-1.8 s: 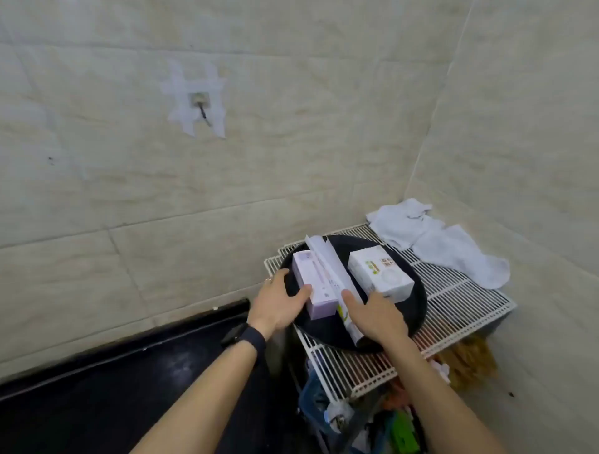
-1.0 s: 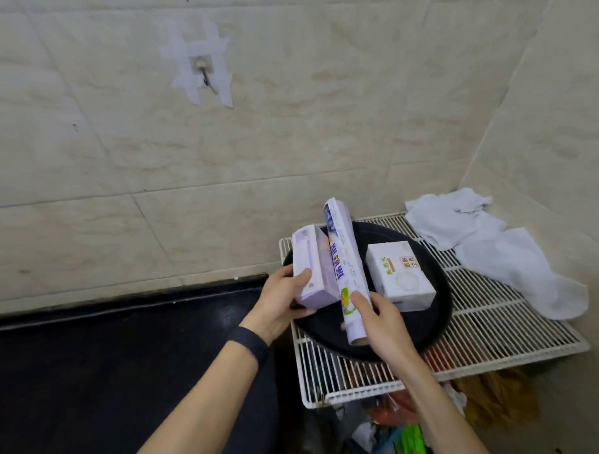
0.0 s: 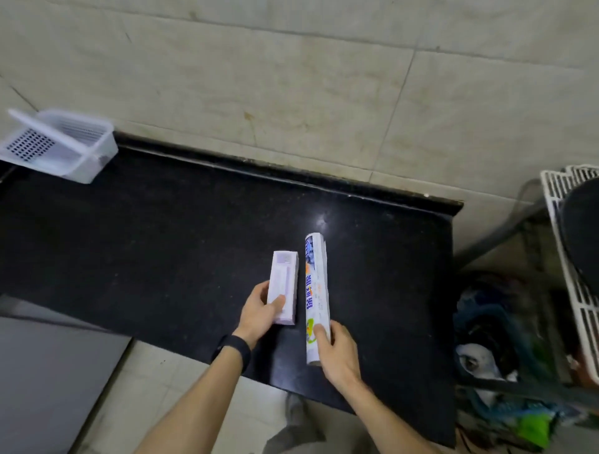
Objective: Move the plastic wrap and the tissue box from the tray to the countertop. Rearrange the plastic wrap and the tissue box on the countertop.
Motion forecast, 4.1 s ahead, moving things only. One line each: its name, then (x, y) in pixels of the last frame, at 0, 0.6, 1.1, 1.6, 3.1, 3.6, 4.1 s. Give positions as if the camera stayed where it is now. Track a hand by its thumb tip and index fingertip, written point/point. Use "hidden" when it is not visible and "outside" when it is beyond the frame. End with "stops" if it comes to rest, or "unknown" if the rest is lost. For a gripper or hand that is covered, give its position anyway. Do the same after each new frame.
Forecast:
white and purple carton: (284, 286) (282, 288) (315, 284) (315, 284) (289, 285) (282, 280) (236, 303)
plastic wrap roll: (316, 298) (305, 301) (317, 289) (317, 289) (317, 289) (317, 289) (304, 299)
printed plastic wrap sleeve: (316, 298) (305, 301) (317, 289) (317, 289) (317, 289) (317, 289) (304, 299)
rectangular white tissue pack: outside outside outside outside (374, 303) (372, 313) (380, 304)
left hand: (283, 298)/(275, 285) (283, 305)/(279, 286) (404, 288)/(400, 259) outside (295, 312)/(277, 283) (297, 309)/(286, 279) (250, 329)/(239, 300)
right hand: (318, 328)/(317, 328) (305, 334)/(310, 333) (496, 320)/(493, 293) outside (369, 340)/(397, 299) (356, 345)/(384, 312) (296, 322)/(331, 299)

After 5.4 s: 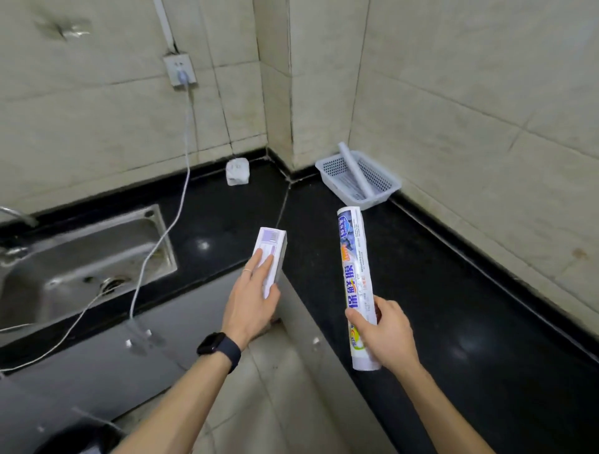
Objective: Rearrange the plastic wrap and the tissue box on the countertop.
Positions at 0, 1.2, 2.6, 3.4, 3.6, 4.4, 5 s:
white and purple carton: (270, 257) (276, 177) (283, 188) stops
plastic wrap roll: (358, 287) (307, 209) (301, 199) stops
printed plastic wrap sleeve: (358, 287) (307, 209) (301, 199) stops
rectangular white tissue pack: outside outside outside outside outside outside (436, 350)
left hand: (274, 284)/(270, 254) (278, 192)/(277, 181) (352, 233)/(364, 225) outside outside outside (372, 327)/(371, 297)
right hand: (349, 310)/(357, 300) (297, 206)/(305, 213) (363, 256)/(377, 253) outside outside outside (446, 384)/(468, 341)

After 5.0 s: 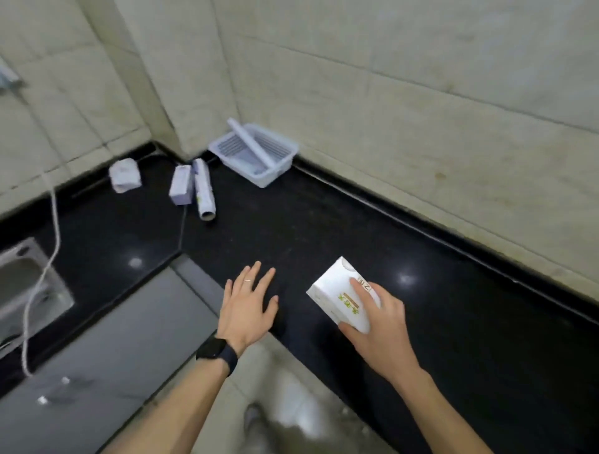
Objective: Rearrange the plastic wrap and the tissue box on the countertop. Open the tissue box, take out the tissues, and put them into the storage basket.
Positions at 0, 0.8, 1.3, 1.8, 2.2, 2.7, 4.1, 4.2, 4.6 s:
white and purple carton: (182, 184) (182, 184) (182, 184) (182, 184) (182, 184) (178, 181) (218, 226) (220, 224) (224, 224)
rectangular white tissue pack: (343, 295) (205, 220) (162, 178) (153, 159) (154, 166) stops
left hand: (275, 296)/(270, 268) (107, 226)/(99, 207) (115, 195)/(108, 182) (134, 199)/(132, 193) (138, 207)/(133, 198) (149, 187)/(145, 188) (199, 217)/(209, 198) (200, 213)/(212, 194) (207, 214)/(219, 195)
right hand: (342, 324)/(353, 281) (178, 232)/(187, 197) (146, 176)/(159, 155) (139, 156)/(152, 143) (146, 175)/(151, 156) (155, 164)/(164, 155) (200, 208)/(218, 199) (203, 209)/(221, 198) (211, 204)/(223, 195)

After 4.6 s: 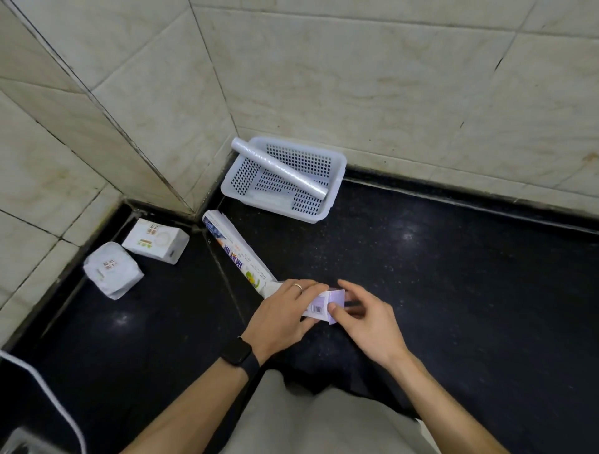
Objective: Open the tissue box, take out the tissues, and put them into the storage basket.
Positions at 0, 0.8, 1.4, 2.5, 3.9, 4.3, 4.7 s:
white and purple carton: (318, 304) (326, 286) (324, 281) (310, 263) (286, 242) (322, 279) (335, 293)
clear-wrapped bundle of tissues: hidden (343, 277) (338, 272) (342, 261) (355, 262) (438, 278) (384, 271)
left hand: (320, 317)/(325, 283) (329, 303)/(333, 269) (330, 295)/(324, 245) (324, 286)/(324, 247) (322, 271)/(324, 237) (345, 302)/(356, 262) (361, 251)/(347, 234)
right hand: (330, 307)/(334, 283) (356, 282)/(343, 283) (355, 285)/(357, 274) (328, 268)/(341, 250) (372, 269)/(372, 258) (458, 294)/(460, 289) (406, 285)/(403, 279)

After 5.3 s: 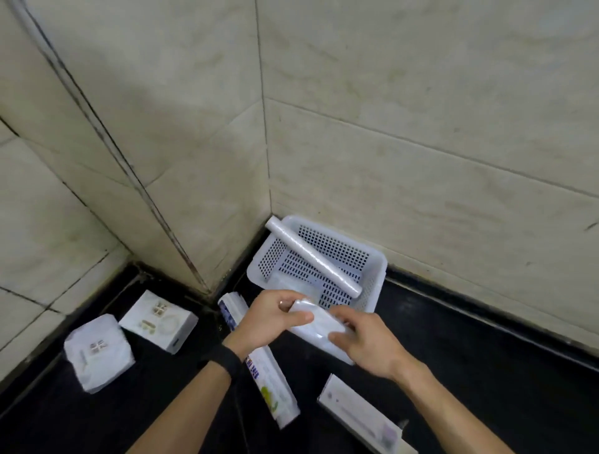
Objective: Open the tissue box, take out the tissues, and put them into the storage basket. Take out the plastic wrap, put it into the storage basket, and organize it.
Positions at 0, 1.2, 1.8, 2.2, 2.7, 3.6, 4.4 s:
plastic wrap roll: (262, 363) (262, 363) (257, 362) (273, 378) (326, 377) (376, 359) (318, 305)
printed plastic wrap sleeve: (262, 363) (262, 363) (256, 360) (269, 367) (302, 353) (250, 363) (223, 360)
clear-wrapped bundle of tissues: (320, 329) (319, 297) stops
left hand: (314, 315)/(314, 300) (263, 294)/(248, 271) (266, 349)/(243, 346) (279, 387)/(263, 347) (290, 394)/(298, 349) (241, 412)/(236, 365) (255, 279)/(253, 270)
right hand: (331, 336)/(321, 321) (328, 302)/(330, 286) (334, 355)/(338, 313) (331, 364)/(333, 345) (343, 381)/(364, 341) (431, 324)/(432, 314) (383, 316)/(377, 315)

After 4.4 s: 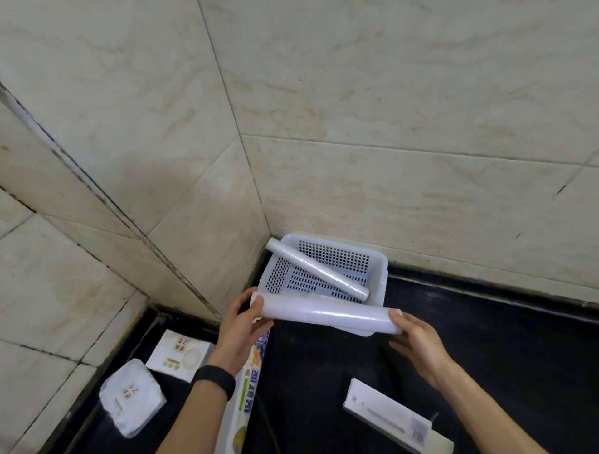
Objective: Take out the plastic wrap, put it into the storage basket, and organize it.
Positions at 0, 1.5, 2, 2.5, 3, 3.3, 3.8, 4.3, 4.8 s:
plastic wrap roll: (326, 314) (316, 270) stops
printed plastic wrap sleeve: (243, 393) (243, 393) (243, 393) (258, 372) (244, 383) stops
rectangular white tissue pack: (180, 356) (180, 356) (180, 356) (180, 356) (180, 356) (176, 357) (172, 335) (150, 330) (160, 333)
crumpled soft white tissue pack: (132, 397) (132, 397) (132, 397) (132, 397) (132, 397) (136, 390) (139, 386) (128, 368) (160, 325)
left hand: (262, 299)/(259, 291) (276, 245)/(275, 245) (296, 338)/(289, 314) outside/(252, 423) (162, 445)/(148, 418) (151, 416)/(118, 392) (132, 421)/(133, 387) (126, 396)/(118, 365) (177, 341)/(166, 322)
right hand: (388, 313)/(385, 313) (366, 318)/(373, 304) (370, 328)/(379, 305) outside/(287, 426) (204, 430)/(198, 401) (182, 393)/(183, 354) (182, 363)/(184, 334) (163, 355)/(162, 322) (217, 404)/(213, 367)

